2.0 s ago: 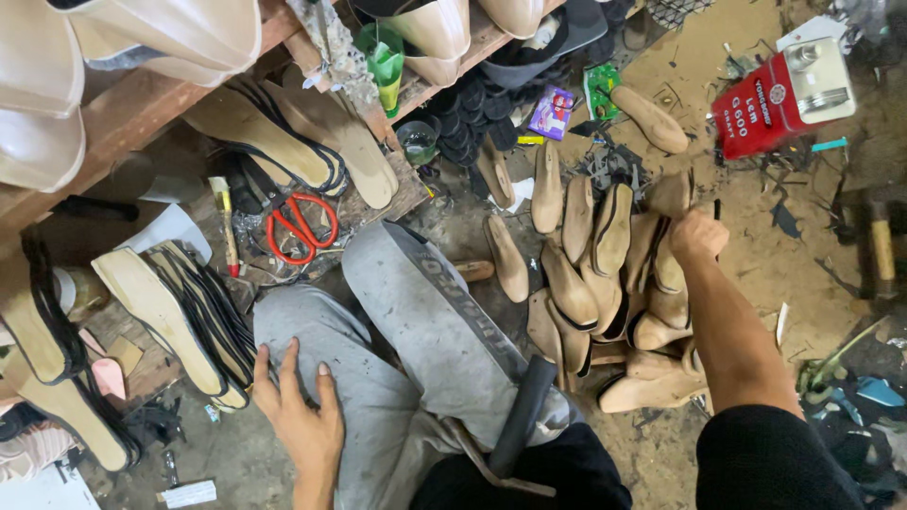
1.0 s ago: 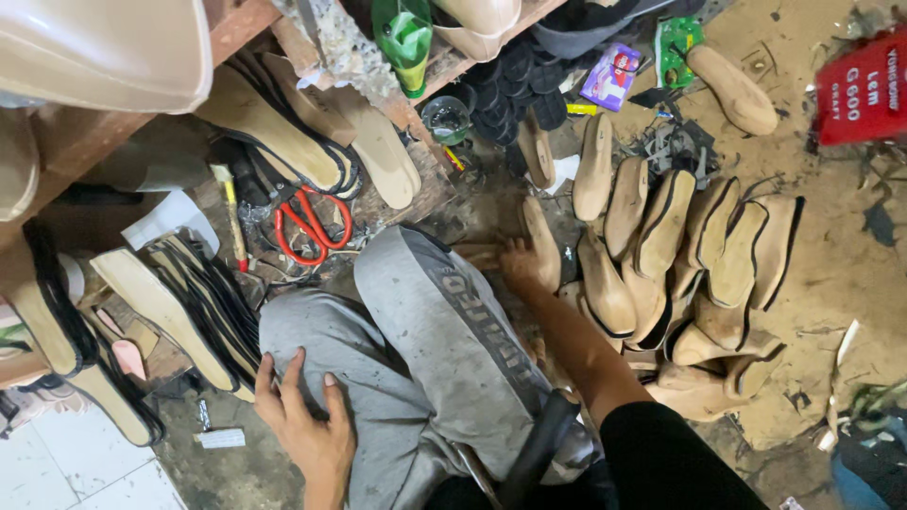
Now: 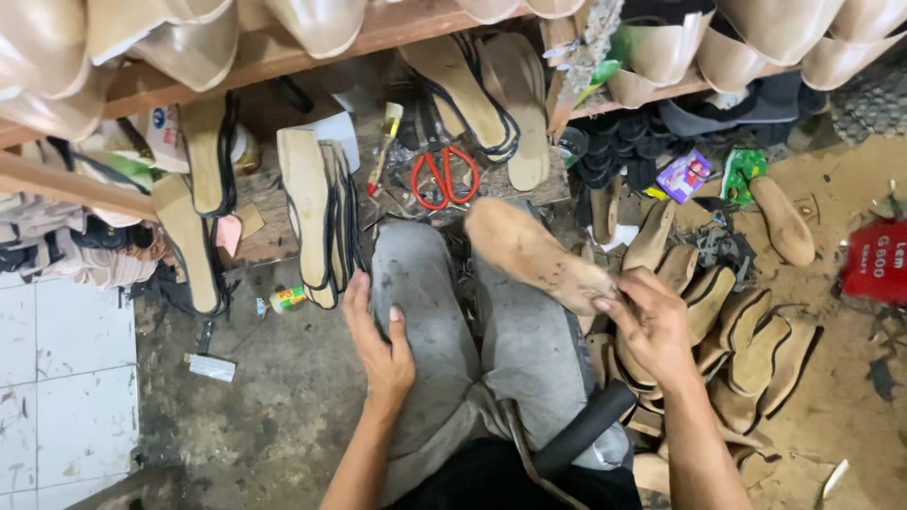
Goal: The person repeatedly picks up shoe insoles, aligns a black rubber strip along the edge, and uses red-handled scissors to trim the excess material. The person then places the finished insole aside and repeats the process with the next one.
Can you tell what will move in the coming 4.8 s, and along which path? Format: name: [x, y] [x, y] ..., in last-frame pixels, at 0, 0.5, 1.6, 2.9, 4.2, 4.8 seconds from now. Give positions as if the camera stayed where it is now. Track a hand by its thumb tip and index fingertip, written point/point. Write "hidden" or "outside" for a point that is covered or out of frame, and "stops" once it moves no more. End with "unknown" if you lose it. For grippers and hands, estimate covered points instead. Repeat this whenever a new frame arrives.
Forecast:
bare wooden shoe last: [539, 258] [422, 301] [410, 305] [410, 305] [440, 297] [413, 307]
tan insole with black edge: [305, 205] [305, 205] [259, 203] [269, 218] stops
tan insole with black edge: hidden hidden [315, 217] [312, 191] [417, 267] [374, 232]
left hand: [393, 310]/[366, 278] [397, 305]/[383, 278] [281, 245]/[262, 222] [331, 227]/[305, 197] [387, 270]/[416, 232] [395, 250]/[433, 222]
right hand: [604, 305]/[612, 285] [480, 315]/[446, 271] [473, 319]/[449, 269] [474, 319]/[446, 271] [465, 330]/[486, 261] [470, 328]/[471, 269]

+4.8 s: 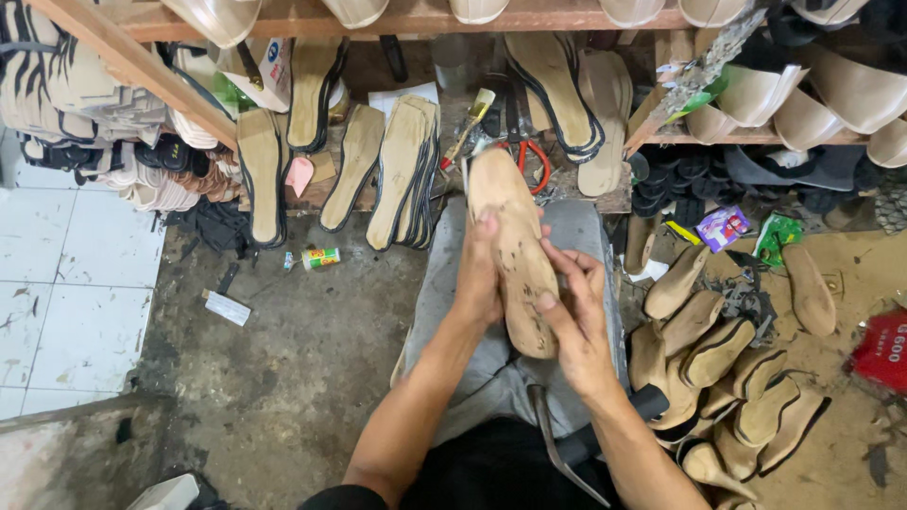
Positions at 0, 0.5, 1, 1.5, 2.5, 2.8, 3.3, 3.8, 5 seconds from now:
bare wooden shoe last: [514, 255] [482, 204] [483, 207] [502, 247] [564, 271] [564, 275] [553, 263] [551, 274] [552, 275]
tan insole with black edge: [469, 191] [467, 181] [466, 171] [464, 160] [538, 244] stops
left hand: [485, 212]/[516, 198] [428, 155]/[503, 148] [435, 158]/[505, 148] [440, 202]/[509, 178] [543, 281]/[585, 243] [556, 281]/[579, 241] [530, 260]/[538, 238] [526, 264]/[531, 239] [526, 268]/[532, 238]
right hand: [543, 296]/[555, 243] [522, 309]/[538, 248] [526, 309]/[541, 249] [539, 354]/[533, 290] [598, 288]/[637, 251] [594, 290]/[590, 261] [578, 299]/[541, 253] [532, 164]/[522, 159] [537, 151]/[536, 152]

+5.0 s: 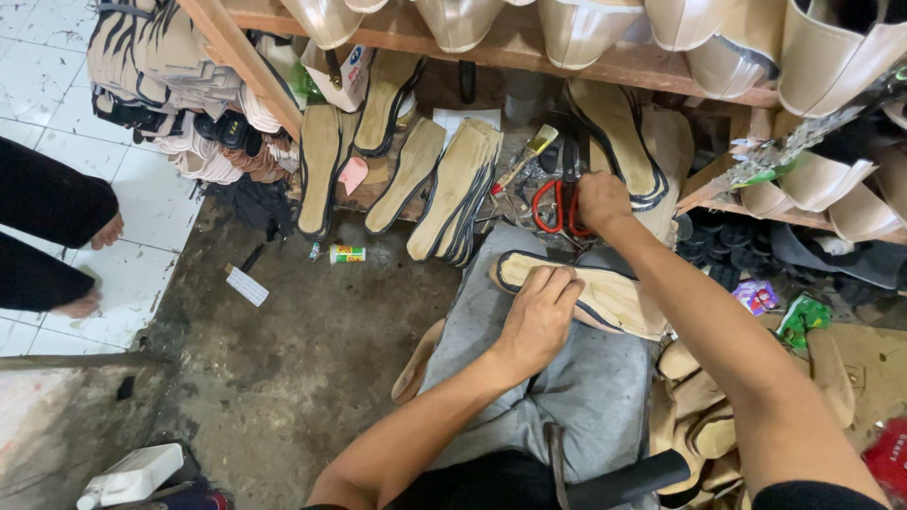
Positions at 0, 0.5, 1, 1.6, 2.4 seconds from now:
left hand: [568, 310]/[580, 282] [584, 306]/[578, 287] [585, 310]/[583, 283] [580, 297]/[583, 287] [581, 296]/[582, 288]
right hand: [587, 194]/[585, 194] [596, 190]/[598, 190] [587, 202]/[587, 200] [607, 251]/[604, 240] [591, 341]/[634, 241]

